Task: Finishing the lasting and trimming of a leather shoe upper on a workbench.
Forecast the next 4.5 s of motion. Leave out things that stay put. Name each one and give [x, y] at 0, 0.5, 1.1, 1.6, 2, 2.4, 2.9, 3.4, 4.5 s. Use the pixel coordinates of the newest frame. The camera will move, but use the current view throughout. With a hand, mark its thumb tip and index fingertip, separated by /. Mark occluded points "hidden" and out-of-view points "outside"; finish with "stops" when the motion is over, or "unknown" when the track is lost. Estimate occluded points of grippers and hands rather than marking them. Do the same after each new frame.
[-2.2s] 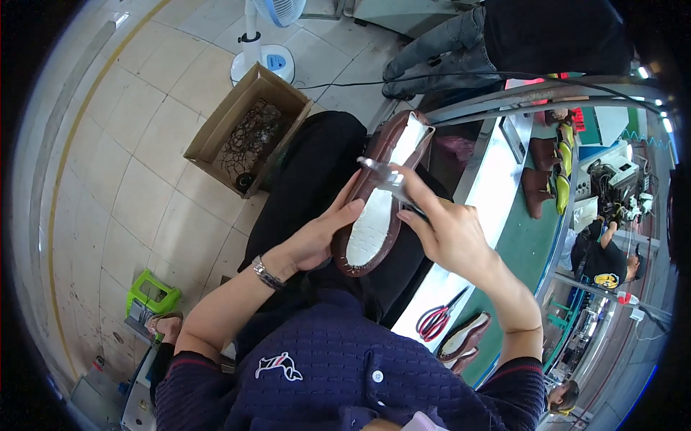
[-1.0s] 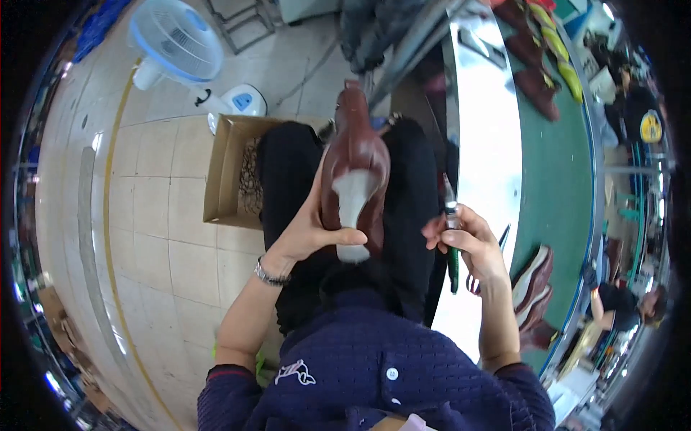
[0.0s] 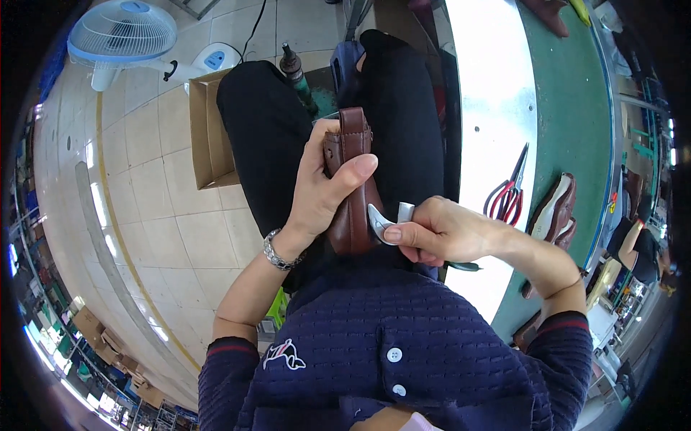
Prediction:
brown leather ankle boot: [352, 189] [335, 154] [344, 157] [339, 150] [341, 156] [340, 172] [318, 156] [337, 168] [213, 149]
green-handled lasting pliers: [416, 235] [397, 204] [410, 181] [497, 132] [500, 138] stops
left hand: [375, 161]/[358, 135] [322, 97]/[339, 105] [332, 99]/[343, 116] [319, 99]/[343, 107] [344, 184]/[312, 125] [357, 228]/[323, 164] [319, 201]/[310, 150] [362, 238]/[320, 165] [287, 191]/[158, 130]
right hand: [383, 230]/[425, 264] [367, 174]/[398, 227] [369, 175]/[429, 198] [497, 135]/[505, 120] [352, 165]/[333, 100] [355, 209]/[331, 134] [322, 178]/[309, 115] [346, 199]/[332, 135] [215, 137]/[172, 52]

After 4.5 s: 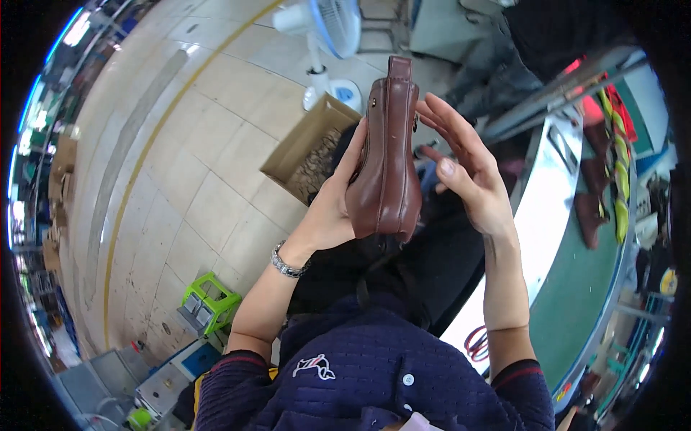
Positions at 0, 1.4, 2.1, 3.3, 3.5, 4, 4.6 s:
brown leather ankle boot: [385, 162] [433, 155] [365, 123] [398, 269] [402, 261] [406, 239] [397, 243]
left hand: [399, 220]/[364, 117] [430, 109]/[405, 65] [344, 52]/[368, 69] [447, 237]/[433, 198] [448, 229]/[432, 187] [407, 247]/[403, 222] [417, 281]/[407, 237]
right hand: [432, 163]/[431, 102] [426, 150]/[408, 81] [368, 202]/[388, 93] [427, 268]/[437, 223] [422, 259]/[438, 220] [417, 235]/[434, 195] [414, 220]/[435, 199]

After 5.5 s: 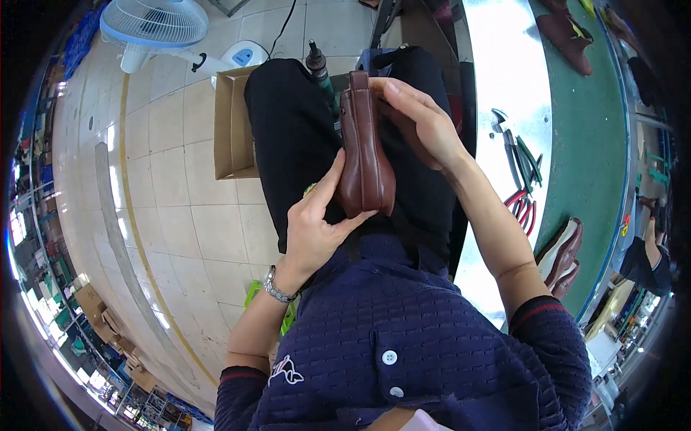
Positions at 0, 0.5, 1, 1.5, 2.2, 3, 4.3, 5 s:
brown leather ankle boot: [364, 151] [373, 180] [344, 145] [420, 81] [587, 197] stops
brown leather ankle boot: [566, 41] [566, 41] [566, 41] [566, 41] [566, 41] [573, 59] [535, 78] [655, 140]
left hand: [370, 211]/[344, 152] [369, 152]/[333, 109] [314, 114]/[353, 113] [366, 37]/[383, 38] [357, 95]/[374, 99] unknown
right hand: [387, 88]/[359, 81] [375, 211]/[366, 116] [367, 159]/[384, 100] [450, 147]/[458, 109] [566, 48]/[573, 51] [607, 51]/[603, 56] [619, 53]/[621, 82] unknown

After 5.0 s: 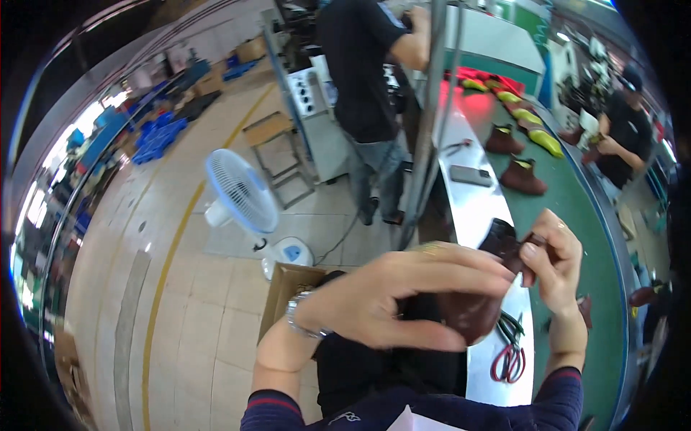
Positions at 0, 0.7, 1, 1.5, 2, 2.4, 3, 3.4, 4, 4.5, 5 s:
brown leather ankle boot: [480, 291] [413, 279] [415, 283] [404, 319] [391, 335] [394, 336] [396, 332] [396, 321] [345, 308] [374, 304] [373, 299]
green-handled lasting pliers: [509, 326] [509, 326] [509, 326] [509, 326] [509, 326] [509, 326] [509, 326] [509, 326] [495, 303] [414, 274] [386, 259]
left hand: [453, 356]/[499, 286] [409, 317]/[393, 252] [409, 324]/[396, 259] [402, 362]/[391, 305] [398, 352]/[391, 335] [406, 360]/[390, 338] [392, 369]/[387, 325] [398, 364]/[383, 300] [332, 271]/[347, 279] [361, 267]/[341, 251] [354, 258]/[355, 248]
right hand: [524, 247]/[527, 254] [416, 223]/[432, 237] [422, 233]/[428, 246] [407, 288]/[402, 280] [384, 308]/[386, 302] [389, 309]/[393, 303] [399, 300]/[394, 301] [404, 293]/[400, 278] [495, 311]/[502, 301] [421, 297]/[412, 268] [388, 274]/[388, 255]

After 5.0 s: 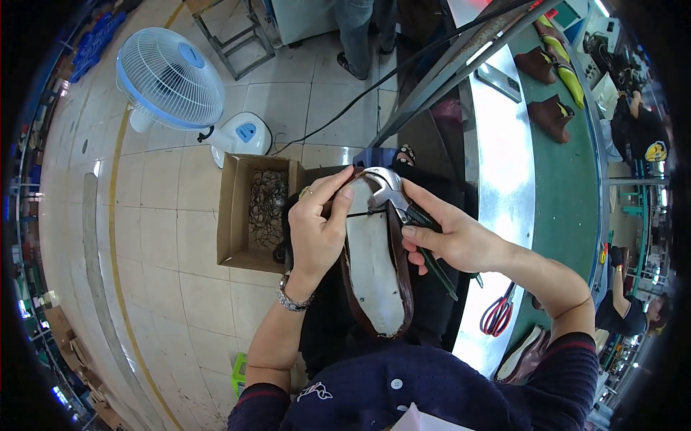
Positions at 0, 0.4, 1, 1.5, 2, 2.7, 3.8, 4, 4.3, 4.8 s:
brown leather ankle boot: [375, 256] [374, 257] [376, 257] [374, 259] [377, 258] [379, 264] [377, 266] [379, 265] [388, 263] [388, 263]
green-handled lasting pliers: [412, 220] [408, 219] [410, 160] [385, 192] [476, 188] [496, 238] stops
red-handled scissors: [500, 310] [500, 310] [500, 310] [500, 310] [500, 310] [503, 309] [422, 302] [434, 308] [502, 285] [510, 294]
left hand: [348, 190]/[348, 170] [344, 192]/[350, 176] [349, 197]/[359, 179] [349, 196]/[354, 184] [346, 196]/[369, 165] [334, 198]/[365, 167] [356, 205]/[352, 207] [357, 206]/[353, 211] [334, 218]/[330, 214] [223, 181]/[208, 171]
right hand: [405, 232]/[398, 186] [405, 236]/[402, 185] [414, 198]/[411, 120] [408, 210]/[383, 155] [464, 206]/[477, 166] [488, 312]/[503, 306] [416, 287]/[399, 319] [404, 323]/[407, 319] [490, 293]/[504, 283] [504, 283]/[514, 276]

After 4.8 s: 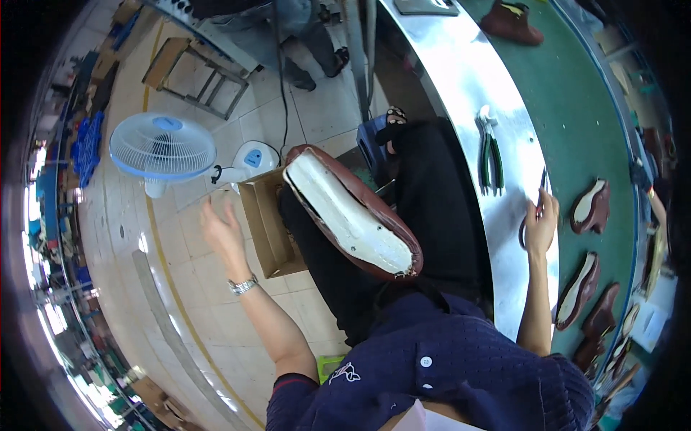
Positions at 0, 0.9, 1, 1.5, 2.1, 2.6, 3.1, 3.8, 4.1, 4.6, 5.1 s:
brown leather ankle boot: [352, 213] [369, 122] [367, 122] [381, 142] [370, 142] [372, 139] [368, 136] [365, 133] [367, 136] [363, 137] [359, 137]
green-handled lasting pliers: [489, 151] [472, 123] [450, 123] [431, 137] [430, 119] [432, 107] [413, 108] [423, 127] [414, 151] [388, 122] [365, 127]
red-handled scissors: [537, 210] [538, 226] stops
left hand: [221, 200]/[209, 198] [359, 74]/[343, 85] [363, 85]/[351, 89] [394, 168]/[380, 113] [395, 162]/[382, 114] [395, 156]/[379, 112] [401, 153]/[382, 113] [371, 132]/[359, 101] [362, 143]/[346, 105] [362, 159]/[351, 124] [365, 157]/[350, 131]
right hand: [531, 201]/[540, 191] [465, 138]/[453, 103] [441, 133]/[420, 101] [431, 159]/[421, 122] [430, 130]/[413, 93] [432, 119]/[421, 83] [417, 120]/[402, 78] [417, 140]/[401, 107] [407, 165]/[394, 133] [411, 142]/[385, 100] [387, 143]/[365, 99]

